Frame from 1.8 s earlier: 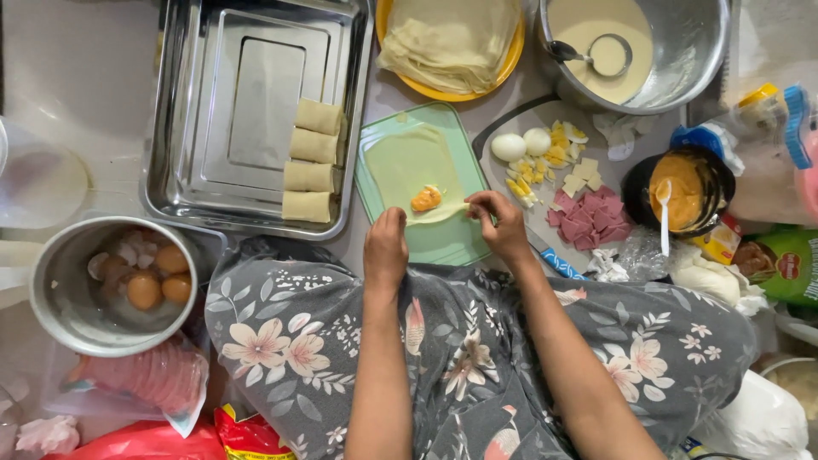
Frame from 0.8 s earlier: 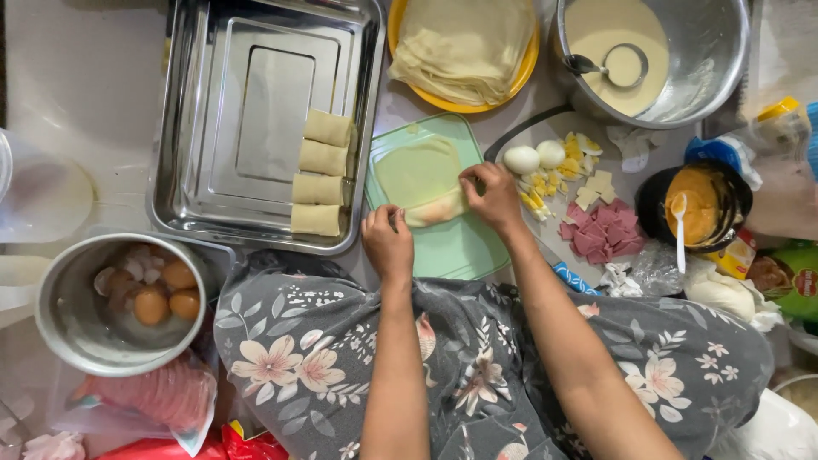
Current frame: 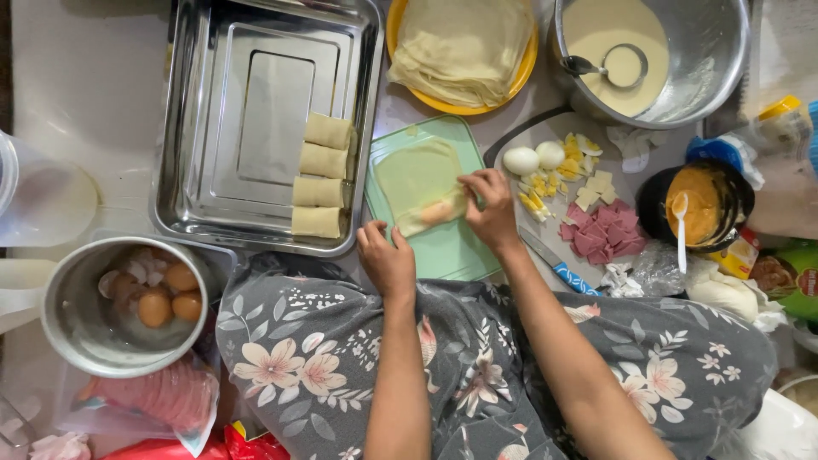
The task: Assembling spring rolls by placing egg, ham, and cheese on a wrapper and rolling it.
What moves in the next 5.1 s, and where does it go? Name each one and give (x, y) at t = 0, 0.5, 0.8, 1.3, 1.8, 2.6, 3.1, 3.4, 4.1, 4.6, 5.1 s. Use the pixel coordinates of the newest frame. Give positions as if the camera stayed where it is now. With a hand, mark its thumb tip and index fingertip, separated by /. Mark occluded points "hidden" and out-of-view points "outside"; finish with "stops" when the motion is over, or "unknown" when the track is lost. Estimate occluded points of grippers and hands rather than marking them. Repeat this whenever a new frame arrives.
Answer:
pale spring roll wrapper with filling: (422, 189) (423, 194) (426, 194) (424, 193) (427, 187) (435, 184) stops
left hand: (395, 230)/(386, 227) (393, 236)/(388, 231) (393, 228)/(387, 223) (367, 193)/(361, 188) (380, 184)/(374, 181) (398, 169)/(396, 161) (404, 174)/(415, 161) (423, 215)/(440, 209) (423, 195)/(427, 189) (404, 174)/(413, 172) (416, 193)/(422, 191)
right hand: (469, 188)/(458, 181) (462, 210)/(439, 195) (451, 230)/(445, 216) (410, 249)/(410, 238) (401, 234)/(404, 233) (426, 224)/(429, 225) (438, 224)/(445, 222) (436, 224)/(439, 216) (439, 222)/(441, 222) (437, 220)/(441, 217) (441, 222)/(446, 221)

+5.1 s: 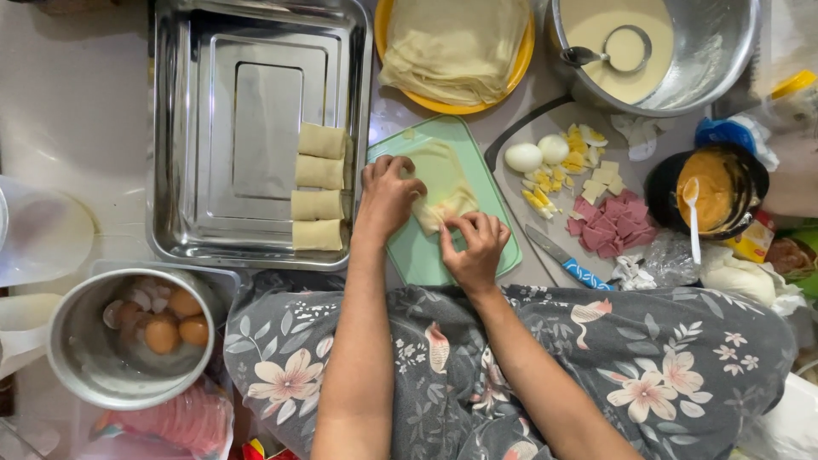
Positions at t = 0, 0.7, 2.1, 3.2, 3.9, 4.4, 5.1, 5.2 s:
left hand: (416, 197)/(421, 194) (424, 192)/(421, 190) (439, 211)/(436, 206) (430, 198)/(430, 182) (402, 169)/(410, 163) (395, 160)/(404, 160) (413, 180)/(415, 179) (418, 175)/(418, 175)
right hand: (443, 226)/(449, 226) (447, 224)/(451, 225) (450, 225)/(455, 224) (456, 219)/(461, 223) (464, 225)/(460, 221) (452, 225)/(447, 217) stops

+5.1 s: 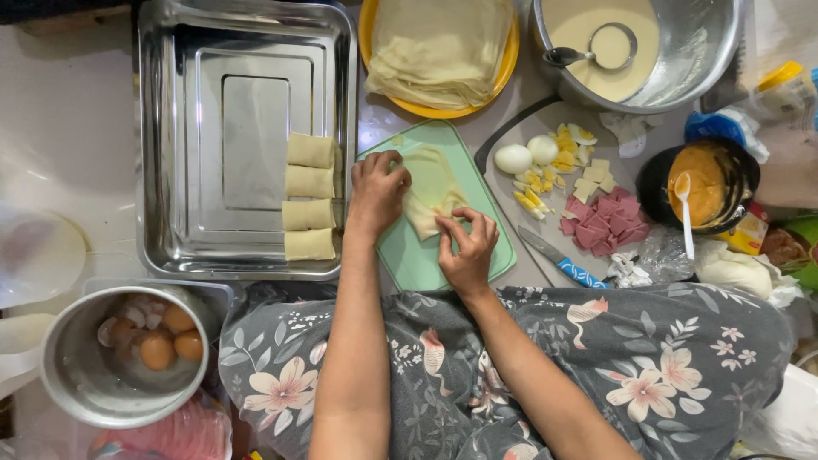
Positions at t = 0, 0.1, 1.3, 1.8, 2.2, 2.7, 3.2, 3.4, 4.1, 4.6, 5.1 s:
left hand: (403, 186)/(405, 185) (407, 181)/(407, 182) (383, 171)/(385, 152) (411, 165)/(399, 141) (418, 177)/(406, 148) (420, 169)/(407, 149) (417, 172)/(399, 144) (427, 176)/(420, 158) (421, 187)/(421, 177) (429, 199)/(429, 199) (421, 174)/(429, 167)
right hand: (446, 230)/(437, 222) (447, 230)/(438, 222) (458, 232)/(450, 221) (468, 227)/(461, 223) (476, 226)/(481, 216) (466, 217)/(473, 214) stops

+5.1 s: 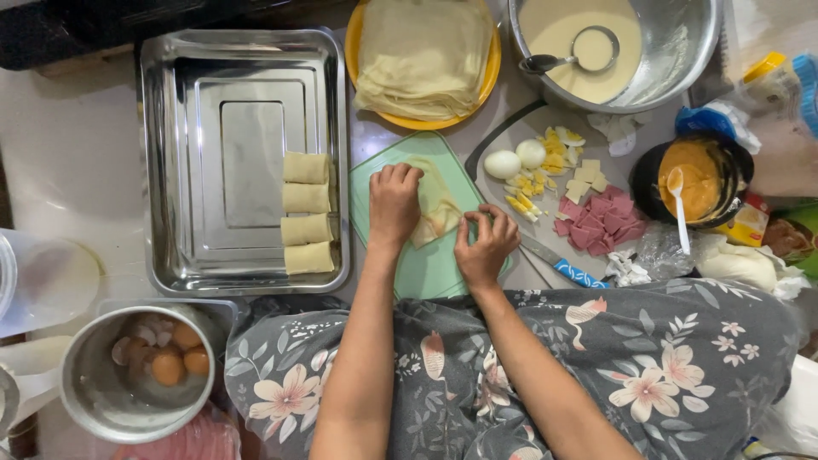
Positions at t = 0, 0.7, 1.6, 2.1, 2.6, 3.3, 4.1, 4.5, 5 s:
pale spring roll wrapper with filling: (431, 204) (433, 206) (420, 212) (419, 211) (417, 208) (410, 200) (410, 201) stops
left hand: (412, 184)/(419, 177) (424, 158)/(426, 164) (412, 183)/(411, 178) (404, 188)/(407, 175) (394, 186)/(397, 176) (434, 228)/(436, 211) (418, 218)/(426, 216) (397, 206)/(405, 194) (402, 182)/(400, 179)
right hand: (464, 221)/(468, 220) (467, 217)/(468, 213) (446, 238)/(442, 232) (444, 243)/(441, 241) (447, 248)/(440, 243) (446, 231)/(446, 223) (438, 242)/(436, 232) (438, 230)/(435, 222) (433, 232)/(427, 215)

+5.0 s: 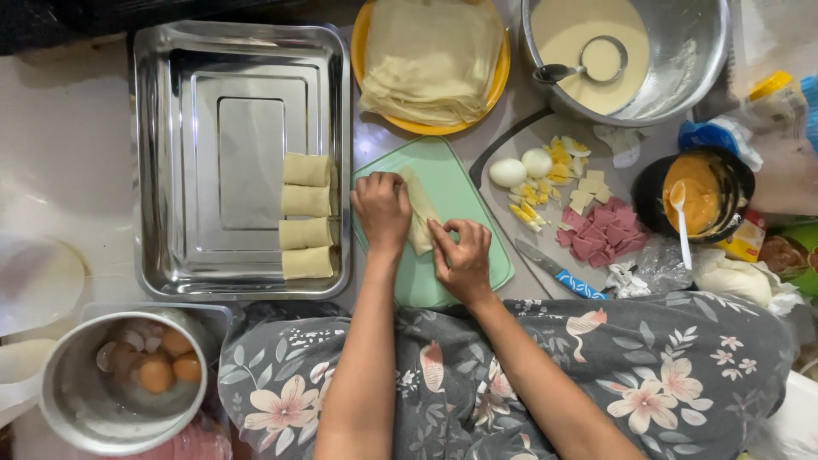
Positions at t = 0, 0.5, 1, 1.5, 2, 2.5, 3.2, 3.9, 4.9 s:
left hand: (403, 187)/(401, 184) (415, 193)/(412, 187) (421, 212)/(415, 190) (395, 220)/(395, 204) (423, 273)/(414, 249) (426, 262)/(416, 225) (423, 263)/(416, 231) (420, 252)/(412, 222) (386, 209)/(387, 206)
right hand: (435, 240)/(429, 222) (432, 240)/(427, 223) (433, 241)/(427, 222) (480, 250)/(463, 233) (462, 265)/(444, 240) (446, 251)/(419, 224) (442, 248)/(420, 227) (436, 239)/(420, 218) (419, 190)/(419, 186)

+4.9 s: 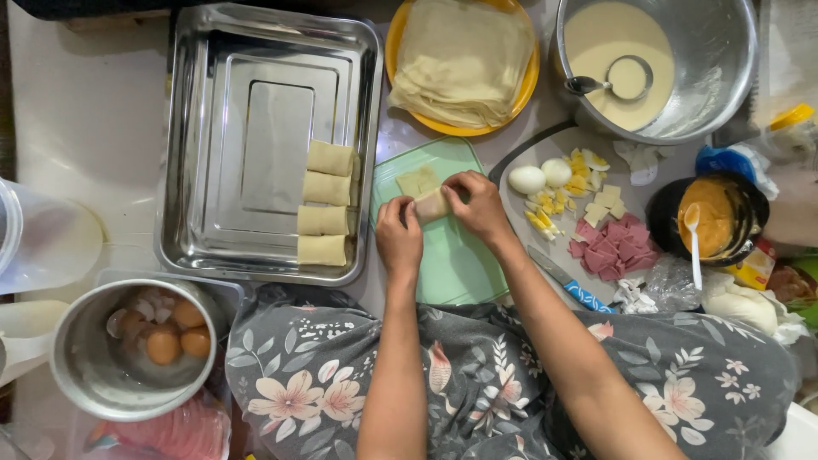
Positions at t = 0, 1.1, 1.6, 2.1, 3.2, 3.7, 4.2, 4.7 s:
pale spring roll wrapper with filling: (427, 198) (427, 195) (414, 174) (413, 171) (445, 219) (425, 245) (346, 198) (275, 235)
left hand: (410, 204)/(410, 201) (421, 226)/(414, 192) (404, 199)/(384, 180) (402, 202)/(384, 185) (430, 226)/(424, 211) (421, 240)/(398, 220) (334, 191)/(321, 171) (262, 231)/(251, 208)
right hand: (443, 189)/(443, 184) (447, 208)/(437, 183) (428, 166)/(434, 153) (413, 174)/(431, 157) (452, 221)/(458, 204) (432, 247)/(437, 236) (352, 199)/(355, 182) (279, 237)/(280, 217)

